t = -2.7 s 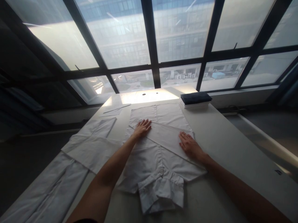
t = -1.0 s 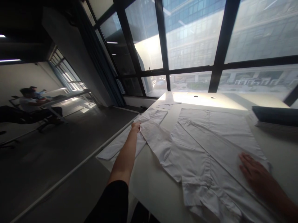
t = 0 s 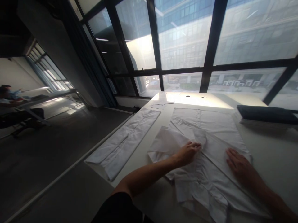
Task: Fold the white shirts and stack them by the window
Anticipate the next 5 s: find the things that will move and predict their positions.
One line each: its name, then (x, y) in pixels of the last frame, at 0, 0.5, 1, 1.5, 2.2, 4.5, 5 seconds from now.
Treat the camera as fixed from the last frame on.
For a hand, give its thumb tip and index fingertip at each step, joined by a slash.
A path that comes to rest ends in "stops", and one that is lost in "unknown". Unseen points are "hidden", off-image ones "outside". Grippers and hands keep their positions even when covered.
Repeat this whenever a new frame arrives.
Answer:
left hand: (193, 152)/(204, 148) (202, 165)/(207, 162) (202, 165)/(209, 165) (160, 151)/(163, 140) (162, 149)/(167, 148) (173, 152)/(173, 141) (172, 151)/(176, 143)
right hand: (228, 160)/(225, 152) (206, 146)/(206, 141) (203, 149)/(203, 148) unknown

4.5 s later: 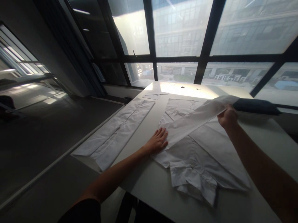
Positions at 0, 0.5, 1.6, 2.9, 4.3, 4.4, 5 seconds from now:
left hand: (167, 142)/(167, 132) (166, 141)/(169, 133) (165, 140)/(168, 133) (165, 140)/(168, 133) (165, 140)/(168, 133) (165, 140)/(168, 133) (163, 138)/(163, 129)
right hand: (226, 102)/(227, 101) (220, 117)/(223, 116) (218, 112)/(220, 110) (188, 125)/(188, 118) (201, 120)/(204, 114) (201, 119)/(204, 114) (204, 119)/(208, 114)

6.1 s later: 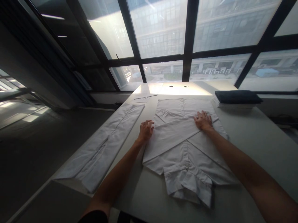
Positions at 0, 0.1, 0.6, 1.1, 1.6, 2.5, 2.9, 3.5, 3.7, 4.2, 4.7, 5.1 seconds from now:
white long-sleeved shirt: (184, 138) (184, 138) (184, 138) (183, 137) (184, 136) (185, 136) (186, 134) (185, 132) (186, 132) (185, 131) (185, 133) (183, 126)
left hand: (154, 127)/(155, 124) (159, 131)/(160, 125) (160, 133)/(159, 126) (159, 133)/(159, 126) (160, 149)/(163, 139) (167, 176)/(179, 167) (172, 167)/(175, 167) (169, 157)/(168, 150) (173, 157)/(177, 152) (184, 170)/(190, 154) (174, 170)/(176, 152) (173, 156)/(175, 143)

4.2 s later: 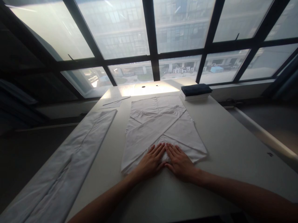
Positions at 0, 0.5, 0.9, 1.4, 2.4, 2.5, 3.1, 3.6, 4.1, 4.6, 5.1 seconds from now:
white long-sleeved shirt: (160, 128) (160, 129) (158, 123) (157, 118) stops
left hand: (165, 164)/(167, 147) (156, 167)/(155, 150) (153, 154)/(153, 142) (144, 140)/(147, 134) (143, 133)/(145, 132) (146, 135)/(149, 130) (150, 137)/(153, 132) (151, 138)/(155, 137) (151, 138)/(155, 137) (150, 138)/(154, 138) (157, 143)/(160, 134)
right hand: (166, 164)/(164, 147) (176, 159)/(173, 145) (172, 149)/(170, 137) (166, 139)/(163, 132) (145, 145)/(144, 136) (147, 142)/(145, 135) (179, 136)/(176, 131) (179, 136)/(177, 132) (180, 135)/(176, 132) (171, 144)/(169, 134) (172, 143)/(170, 134)

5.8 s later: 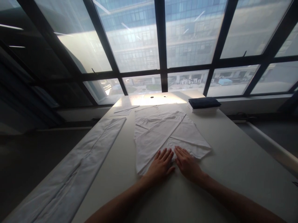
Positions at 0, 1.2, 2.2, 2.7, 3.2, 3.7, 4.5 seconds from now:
white long-sleeved shirt: (166, 133) (181, 140) (175, 142) (172, 142) (172, 142) (173, 142) (172, 132)
left hand: (174, 168)/(174, 152) (137, 138)/(139, 135) (134, 157)/(134, 147) (126, 178)/(131, 166) (117, 173)/(124, 168) (118, 164)/(120, 163) (134, 133)/(133, 135)
right hand: (177, 159)/(173, 149) (215, 150)/(210, 147) (207, 145)/(205, 137) (209, 144)/(205, 136) (226, 179)/(217, 166) (229, 171)/(224, 168) (210, 136)/(212, 137)

